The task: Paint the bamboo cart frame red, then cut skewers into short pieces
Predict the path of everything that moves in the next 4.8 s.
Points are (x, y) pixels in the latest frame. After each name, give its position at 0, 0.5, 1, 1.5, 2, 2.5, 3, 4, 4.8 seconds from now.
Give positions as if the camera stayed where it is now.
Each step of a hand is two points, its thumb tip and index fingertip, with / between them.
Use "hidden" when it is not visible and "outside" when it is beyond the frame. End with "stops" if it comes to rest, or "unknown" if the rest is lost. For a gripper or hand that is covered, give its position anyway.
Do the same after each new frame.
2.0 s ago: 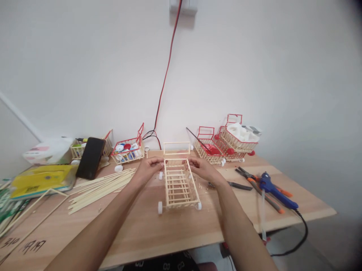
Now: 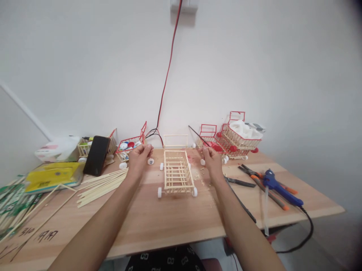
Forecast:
left hand: (151, 145)/(153, 150) (155, 132)/(156, 133) (151, 133)/(153, 142) (158, 139)/(156, 140) (149, 132)/(153, 141) (157, 130)/(158, 129) (160, 135)/(161, 135) (160, 138)/(161, 130) (162, 140)/(165, 134)
right hand: (204, 147)/(199, 152) (204, 148)/(198, 153) (205, 147)/(201, 157) (200, 149)/(200, 152) (206, 147)/(200, 148) (204, 135)/(198, 133) (200, 137)/(193, 137) (201, 140)/(191, 134) (198, 140)/(187, 135)

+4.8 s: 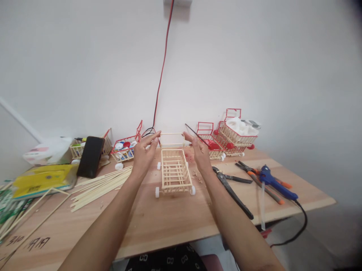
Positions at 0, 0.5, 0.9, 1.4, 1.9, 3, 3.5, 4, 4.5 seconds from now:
left hand: (158, 139)/(161, 132) (159, 140)/(162, 134) (159, 140)/(163, 136) (159, 140)/(163, 137) (158, 139)/(160, 140) (161, 140)/(162, 143) (161, 140)/(163, 143) (154, 149)/(157, 145) (159, 168)/(162, 166)
right hand: (195, 138)/(184, 133) (194, 138)/(184, 134) (195, 138)/(184, 134) (195, 138)/(184, 134) (194, 139)/(181, 136) (193, 139)/(181, 137) (192, 139)/(180, 138) (205, 136)/(195, 145) (190, 170)/(184, 164)

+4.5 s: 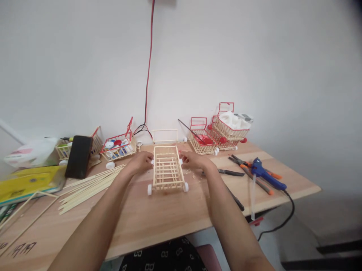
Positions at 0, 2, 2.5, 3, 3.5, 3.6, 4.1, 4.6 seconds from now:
bamboo cart with white wheels: (167, 166) (169, 158) (168, 157) (169, 157) (169, 151) (170, 147) (176, 142) (179, 142)
left hand: (151, 166)/(155, 164) (153, 154)/(156, 151) (162, 157)/(155, 158) (163, 157)/(158, 156) (161, 149)/(158, 145) (162, 146)/(159, 142) (170, 143)/(167, 140) (173, 139)/(170, 139)
right hand: (183, 167)/(178, 160) (180, 153)/(173, 150) (180, 150)/(174, 145) (177, 149)/(172, 145) (188, 140)/(187, 133) (195, 136)/(193, 129) (209, 130)/(207, 125) (212, 129)/(210, 125)

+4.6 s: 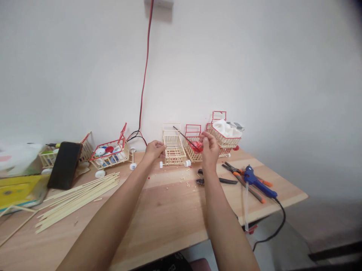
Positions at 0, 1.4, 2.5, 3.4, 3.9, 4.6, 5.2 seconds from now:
bamboo cart with white wheels: (174, 149) (173, 149) (165, 152) (162, 160) (162, 160) (164, 160) (165, 164)
left hand: (168, 147)/(165, 146) (160, 165)/(159, 157) (159, 164)/(161, 151) (151, 143)/(152, 144) (151, 144)/(153, 147) (149, 161)/(154, 156) (148, 169)/(152, 168)
right hand: (206, 137)/(204, 133) (187, 146)/(185, 151) (177, 151)/(173, 148) (174, 154)/(173, 160) stops

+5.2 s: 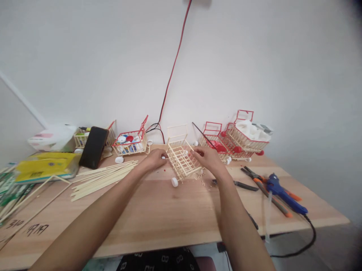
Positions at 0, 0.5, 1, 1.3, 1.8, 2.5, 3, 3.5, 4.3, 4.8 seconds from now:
bamboo cart with white wheels: (182, 159) (189, 169) (181, 169) (183, 167) (185, 167) (181, 162) stops
thin dark paintbrush: (203, 135) (203, 135) (203, 135) (203, 135) (203, 135) (203, 135) (203, 135) (203, 135) (218, 129) (238, 138)
left hand: (165, 161)/(168, 160) (167, 169)/(172, 170) (173, 176)/(174, 174) (172, 176)/(173, 174) (169, 170)/(172, 171) (163, 161)/(164, 154) (151, 153)/(150, 163) (153, 155)/(154, 163) (155, 157)/(157, 160) (157, 157)/(158, 161)
right hand: (193, 152)/(191, 156) (193, 154)/(188, 156) (184, 154)/(179, 156) (185, 153)/(180, 154) (187, 152)/(184, 154) (192, 156)/(193, 163) (247, 160)/(249, 177) (248, 145)/(247, 152) (216, 125)/(217, 127) (239, 135)/(236, 139)

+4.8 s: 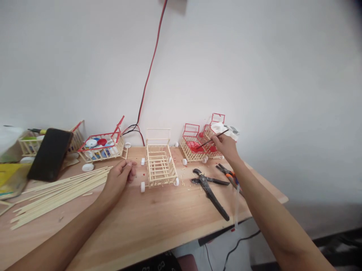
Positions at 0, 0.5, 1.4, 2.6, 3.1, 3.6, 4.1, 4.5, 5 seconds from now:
thin dark paintbrush: (213, 139) (213, 140) (218, 143) (219, 142) (230, 142) (193, 134) (178, 132) (190, 134) (202, 135)
right hand: (213, 136)/(212, 140) (213, 138)/(211, 143) (220, 142)/(216, 143) (220, 140)/(218, 142) (235, 140)/(231, 141) (199, 132)/(195, 133) (183, 130)/(180, 132) (195, 131)/(191, 132) (206, 132)/(204, 133)

